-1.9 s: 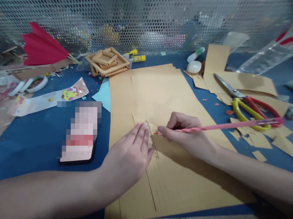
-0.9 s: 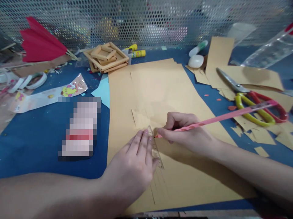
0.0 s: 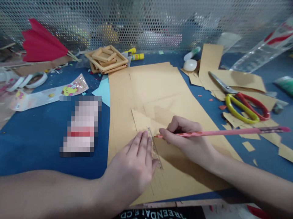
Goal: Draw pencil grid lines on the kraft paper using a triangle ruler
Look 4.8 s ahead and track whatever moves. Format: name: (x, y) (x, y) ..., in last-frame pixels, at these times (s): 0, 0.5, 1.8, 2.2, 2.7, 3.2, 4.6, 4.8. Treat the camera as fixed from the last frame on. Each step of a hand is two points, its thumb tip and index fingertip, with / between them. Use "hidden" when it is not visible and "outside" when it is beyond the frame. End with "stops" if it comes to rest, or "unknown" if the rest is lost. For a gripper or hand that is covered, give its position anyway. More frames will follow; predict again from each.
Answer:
pink pencil: (222, 133) (221, 133) (223, 132) (211, 130) (209, 131) (246, 162) (235, 156) (234, 156)
clear triangle ruler: (153, 150) (158, 159) (158, 160) (159, 159) (158, 159) (162, 171) stops
left hand: (158, 160)/(153, 140) (163, 170)/(156, 149) (163, 169)/(157, 148) (163, 169)/(156, 148) (163, 171)/(157, 150) (168, 183)/(162, 159) stops
right hand: (161, 130)/(174, 137) (161, 131)/(175, 137) (164, 133)/(177, 139) (166, 154)/(182, 152) (168, 152)/(181, 150) (175, 162)/(193, 171) (173, 172)/(194, 177) (174, 174)/(195, 180)

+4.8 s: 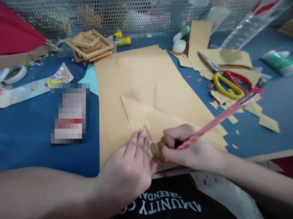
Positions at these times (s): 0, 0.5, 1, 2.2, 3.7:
pink pencil: (213, 123) (216, 115) (218, 126) (189, 143) (191, 158)
clear triangle ruler: (152, 147) (140, 154) (138, 157) (124, 133) (127, 126)
kraft paper sheet with pencil lines: (166, 119) (166, 119) (168, 122) (162, 140) (164, 150)
left hand: (157, 156)/(150, 139) (151, 173)/(138, 144) (142, 172)/(138, 152) (129, 145)/(129, 147) (131, 136)/(138, 126)
right hand: (163, 150)/(180, 150) (174, 114)/(178, 127) (176, 117)/(171, 110) (164, 134)/(163, 116) (166, 147)/(159, 135)

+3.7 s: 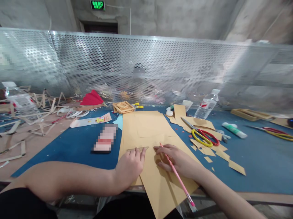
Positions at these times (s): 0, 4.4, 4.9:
pink pencil: (177, 175) hidden (151, 120)
clear triangle ruler: (138, 150) (141, 144) (140, 144)
kraft paper sheet with pencil lines: (161, 175) (156, 152) (156, 152)
left hand: (139, 158)/(145, 151) (146, 156)/(148, 148) (146, 154)/(148, 146)

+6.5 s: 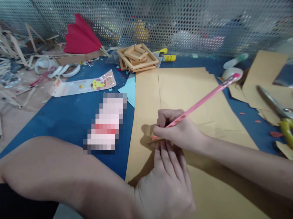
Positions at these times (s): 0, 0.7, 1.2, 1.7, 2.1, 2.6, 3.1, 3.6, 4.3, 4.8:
pink pencil: (195, 106) (196, 107) (194, 106) (194, 103) (194, 104) (199, 97) (193, 99) (193, 100) (197, 99) (218, 146)
right hand: (154, 130)/(168, 129) (157, 131)/(170, 130) (158, 130)/(171, 129) (161, 128)/(175, 127) (161, 128)/(175, 127) (165, 125)/(179, 123) (165, 125)/(178, 123) (163, 125)/(177, 124) (164, 122)/(179, 121) unknown

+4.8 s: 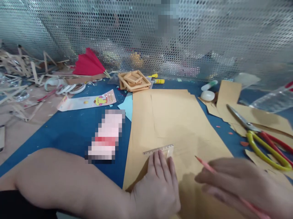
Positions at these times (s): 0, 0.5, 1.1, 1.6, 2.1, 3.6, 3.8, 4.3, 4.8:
pink pencil: (198, 153) (223, 201) (216, 193) (232, 181) (189, 117) (190, 123) (189, 123) (188, 124) (186, 123)
clear triangle ruler: (159, 151) (165, 161) (169, 165) (170, 165) (169, 160) (165, 151) stops
kraft paper sheet with pencil lines: (193, 184) (195, 183) (193, 176) (191, 171) stops
left hand: (171, 180)/(174, 161) (175, 188)/(183, 168) (180, 199)/(184, 177) (179, 198)/(185, 179) (178, 193)/(184, 171) (175, 176)/(180, 158) stops

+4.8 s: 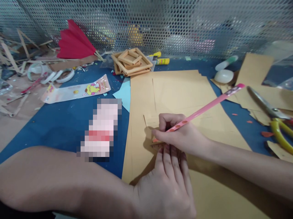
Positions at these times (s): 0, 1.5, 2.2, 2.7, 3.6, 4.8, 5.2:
pink pencil: (197, 113) (198, 113) (197, 113) (206, 112) (204, 112) (203, 104) (201, 105)
right hand: (153, 133)/(168, 134) (156, 135)/(168, 135) (157, 135)/(170, 135) (161, 134)/(174, 135) (161, 134)/(175, 134) (168, 131)/(183, 129) (168, 131)/(181, 129)

